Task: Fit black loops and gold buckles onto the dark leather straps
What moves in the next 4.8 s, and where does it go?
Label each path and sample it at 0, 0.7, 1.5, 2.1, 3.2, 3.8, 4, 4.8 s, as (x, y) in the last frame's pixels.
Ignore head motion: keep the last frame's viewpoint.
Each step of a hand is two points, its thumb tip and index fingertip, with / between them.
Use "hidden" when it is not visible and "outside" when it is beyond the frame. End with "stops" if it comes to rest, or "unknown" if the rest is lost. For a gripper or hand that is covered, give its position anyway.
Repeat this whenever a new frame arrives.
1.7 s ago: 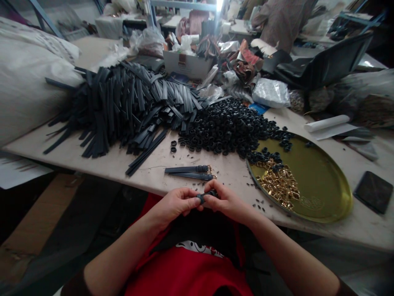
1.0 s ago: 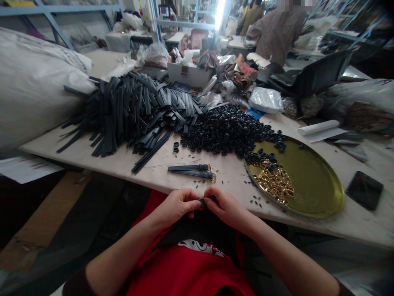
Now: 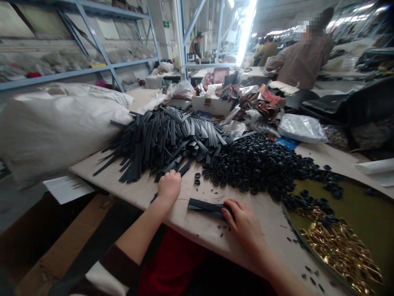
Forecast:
dark leather strap: (172, 181) (203, 209) (222, 236) (231, 237) (238, 230) (241, 233) (241, 234) (231, 241)
small black loop: hidden (255, 191) (263, 203) (247, 227) hidden hidden hidden hidden
gold buckle: hidden hidden hidden hidden hidden (301, 216) (291, 217) (249, 254)
left hand: (182, 178)/(182, 178) (204, 206)/(202, 205) (224, 240)/(227, 236) (234, 235)/(235, 247) (243, 234)/(236, 233) (245, 238)/(239, 243) (256, 246)/(249, 246) (247, 255)/(244, 259)
right hand: (224, 208)/(224, 202) (260, 195)/(255, 190) (265, 207)/(260, 203) (251, 228)/(247, 222) (308, 210)/(304, 213) (304, 217)/(309, 219) (291, 221)/(295, 227) (243, 260)/(239, 245)

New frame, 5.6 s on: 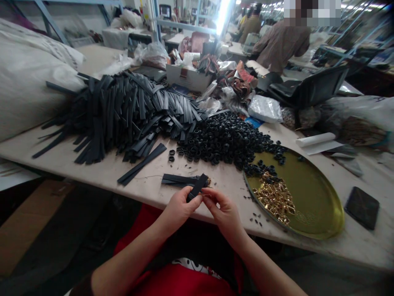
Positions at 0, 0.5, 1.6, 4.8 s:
dark leather strap: (193, 192) (196, 209) (200, 219) (223, 264)
gold buckle: (203, 194) (206, 201) (199, 225) hidden
left hand: (202, 194)/(202, 196) (197, 212)/(201, 218) (200, 222)/(197, 227) (224, 265)/(210, 243)
right hand: (204, 198)/(202, 190) (209, 198)/(205, 193) (208, 217)/(205, 219) (253, 256)/(222, 247)

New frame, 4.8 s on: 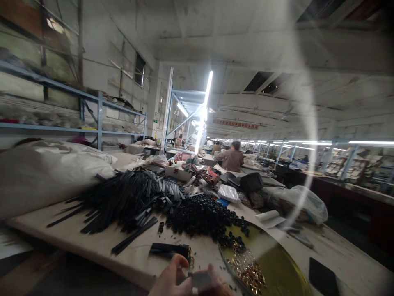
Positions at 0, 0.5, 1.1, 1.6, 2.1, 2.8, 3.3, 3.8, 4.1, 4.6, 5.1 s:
dark leather strap: (196, 281) (192, 266) (189, 252) (180, 260) (175, 259) (176, 261) (175, 255) (177, 249) (179, 236) (168, 244) (174, 243)
dark leather strap: (137, 236) (137, 236) (137, 236) (137, 236) (137, 236) (137, 236) (137, 236) (137, 236) (137, 236) (141, 231) (163, 257)
gold buckle: hidden hidden hidden (192, 261) (188, 262) hidden hidden hidden (191, 243) hidden hidden

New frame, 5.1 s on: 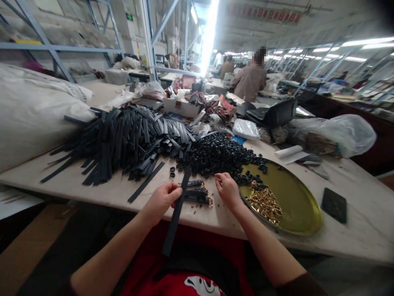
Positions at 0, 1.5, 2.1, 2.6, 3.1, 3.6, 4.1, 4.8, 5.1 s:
dark leather strap: (177, 210) (175, 198) (207, 242) (213, 199) (206, 224) (202, 209) (198, 207) (200, 206) (205, 212)
small black loop: (216, 176) (212, 199) (218, 207) (213, 200) (214, 210) hidden hidden hidden hidden
gold buckle: hidden hidden hidden hidden hidden (221, 207) (207, 212) (208, 211) (216, 203)
left hand: (182, 189)/(181, 192) (199, 196)/(196, 195) (210, 217)/(215, 210) (215, 202)/(213, 205) (213, 216)/(218, 209) (214, 214)/(212, 212) (207, 209)/(207, 215) (209, 207)/(208, 214) (206, 213)/(208, 221)
right hand: (217, 180)/(214, 176) (214, 198)/(211, 194) (222, 204)/(222, 203) (254, 187)/(252, 189) (254, 187)/(254, 188) (224, 204)/(225, 205) (208, 209)/(206, 211) (210, 212)/(208, 207) (220, 201)/(219, 198)

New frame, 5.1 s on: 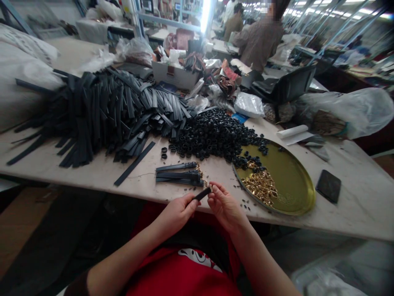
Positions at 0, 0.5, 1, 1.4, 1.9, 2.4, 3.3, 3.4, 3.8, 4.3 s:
dark leather strap: (197, 198) (200, 205) (195, 213) (196, 206) (197, 205) (201, 214) (205, 196) (205, 193) (203, 185) (198, 180)
gold buckle: (210, 188) (200, 204) (196, 213) (194, 207) (196, 208) (198, 214) (199, 193) (199, 190) (198, 184) (204, 181)
left hand: (198, 199)/(200, 206) (201, 210)/(198, 216) (198, 217)/(195, 221) (197, 211)/(194, 217) (198, 209)/(196, 218) (200, 219)/(195, 228) (199, 195)/(197, 204) (200, 194)/(198, 202) (202, 187)/(196, 194) (201, 181)/(201, 189)
right hand: (214, 187)/(213, 184) (202, 209)/(202, 204) (201, 216)/(199, 210) (197, 212)/(199, 206) (199, 206)/(198, 206) (202, 214)/(204, 214) (205, 197)/(205, 199) (205, 195)/(206, 196) (204, 187)/(202, 188) (231, 160)/(230, 162)

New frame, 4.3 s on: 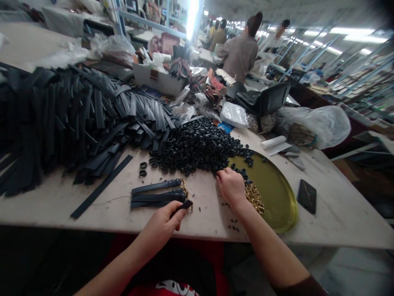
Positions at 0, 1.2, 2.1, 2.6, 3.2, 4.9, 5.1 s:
dark leather strap: (182, 207) (176, 238) (175, 233) (167, 248) (173, 253) (150, 228) (156, 196)
gold buckle: (190, 208) hidden (173, 234) (176, 244) (180, 246) hidden hidden
small black loop: (217, 174) (182, 233) (183, 228) hidden hidden hidden hidden
left hand: (186, 210)/(186, 217) (176, 244)/(178, 251) (172, 235)/(178, 223) (171, 249)/(169, 242) (177, 253)/(172, 246) (173, 229)/(176, 200) (168, 195)/(168, 190)
right hand: (218, 177)/(217, 179) (183, 235)/(183, 234) (185, 225)/(182, 223) (182, 246)/(179, 237) (179, 257)/(177, 256) unknown

